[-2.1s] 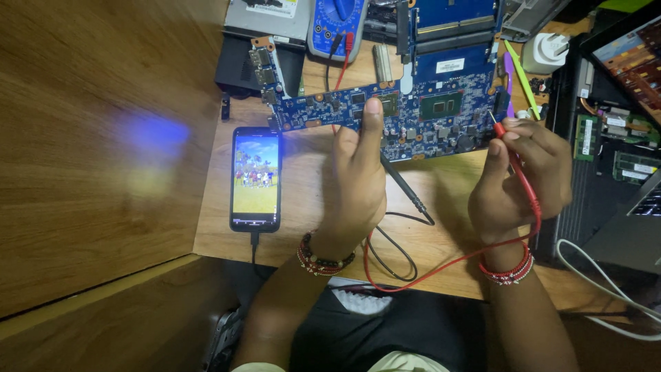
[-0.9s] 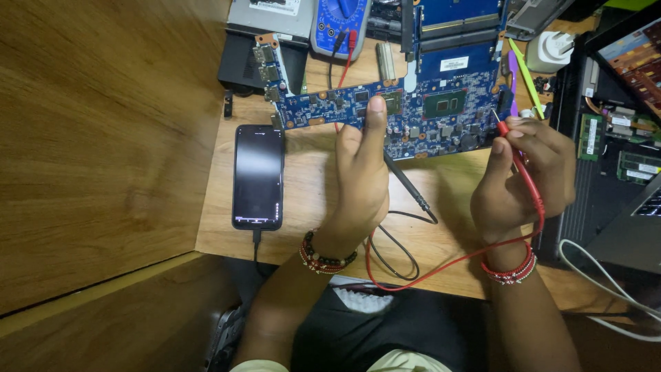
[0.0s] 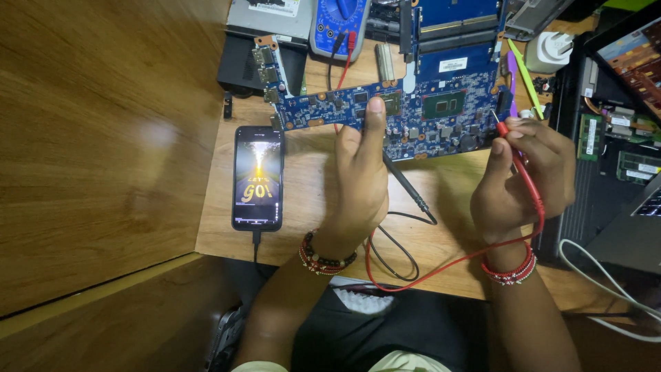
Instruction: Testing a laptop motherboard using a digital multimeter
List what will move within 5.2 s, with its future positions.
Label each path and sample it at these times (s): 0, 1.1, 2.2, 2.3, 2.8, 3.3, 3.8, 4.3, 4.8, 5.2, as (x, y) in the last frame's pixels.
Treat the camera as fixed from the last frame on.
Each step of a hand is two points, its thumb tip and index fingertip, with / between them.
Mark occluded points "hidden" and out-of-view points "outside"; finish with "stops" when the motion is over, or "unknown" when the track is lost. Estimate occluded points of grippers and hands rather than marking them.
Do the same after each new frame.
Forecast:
left hand: (376, 105)/(364, 148) (374, 106)/(365, 141) (375, 105)/(370, 139) (375, 105)/(368, 142) (375, 105)/(372, 140) (375, 105)/(364, 146) (374, 103)/(378, 130) (375, 103)/(366, 150) (375, 104)/(367, 147) (376, 104)/(361, 152)

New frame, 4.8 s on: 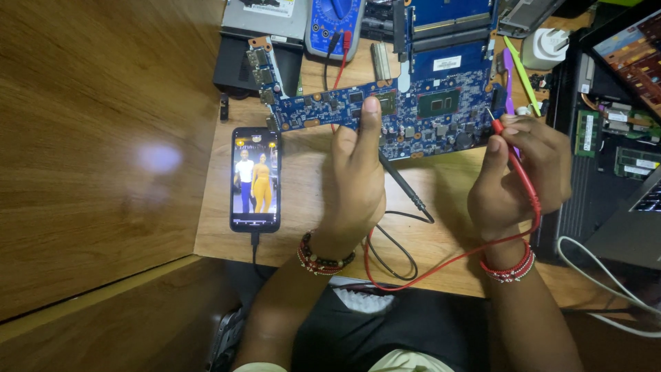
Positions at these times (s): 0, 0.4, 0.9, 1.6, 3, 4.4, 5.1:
red multimeter probe: (518, 166) (519, 167) (519, 168) (519, 168) (518, 167) (544, 167) (531, 167)
left hand: (371, 104)/(364, 147) (371, 104)/(358, 153) (371, 103)/(364, 141) (371, 106)/(371, 118) (370, 106)/(360, 142) (374, 93)/(378, 92) (366, 112)/(369, 135)
right hand: (500, 136)/(505, 131) (501, 137)/(507, 129) (501, 137)/(508, 131) (501, 136)/(506, 130) (501, 138)/(506, 129) (520, 139)/(525, 135) (494, 143)/(508, 133)

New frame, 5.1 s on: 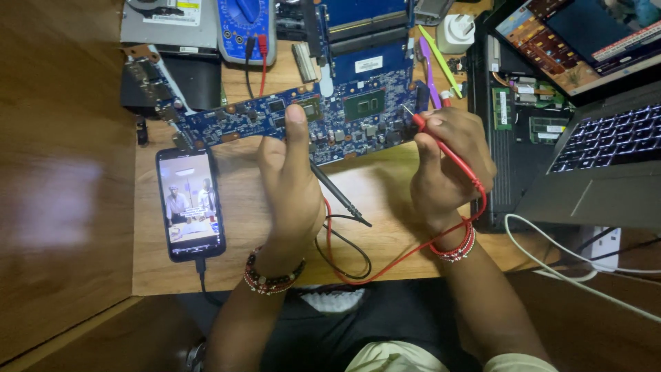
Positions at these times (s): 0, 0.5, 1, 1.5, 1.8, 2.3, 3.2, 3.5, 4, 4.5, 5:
blue laptop motherboard: (330, 103) (332, 104) (330, 106) (334, 108) (337, 109) (341, 110) stops
red multimeter probe: (451, 153) (449, 151) (445, 151) (450, 151) (458, 152) (462, 152) (465, 154) (469, 153) (475, 157) stops
left hand: (286, 121)/(296, 142) (305, 117)/(313, 155) (300, 113)/(291, 172) (304, 115)/(299, 167) (308, 115)/(302, 169) (309, 116)/(304, 162) (310, 115)/(301, 159) (310, 114)/(304, 159) (308, 113)/(304, 156) (310, 113)/(300, 161) (302, 116)/(310, 147)
right hand: (415, 135)/(428, 123) (414, 128)/(426, 120) (421, 126)/(423, 123) (430, 127)/(429, 126) (435, 128)/(434, 124) (441, 128)/(439, 127) (443, 128)/(442, 129) (446, 128)/(445, 129) (454, 132)/(453, 133) stops

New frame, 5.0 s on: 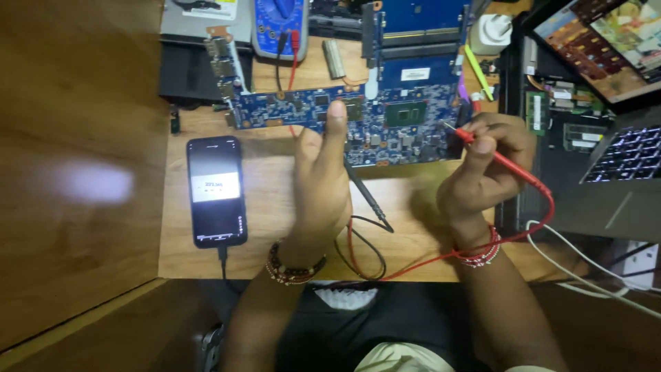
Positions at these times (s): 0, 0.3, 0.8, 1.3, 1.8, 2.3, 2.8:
left hand: (332, 110)/(337, 142) (332, 116)/(323, 151) (336, 118)/(326, 158) (346, 113)/(331, 164) (350, 118)/(321, 163) stops

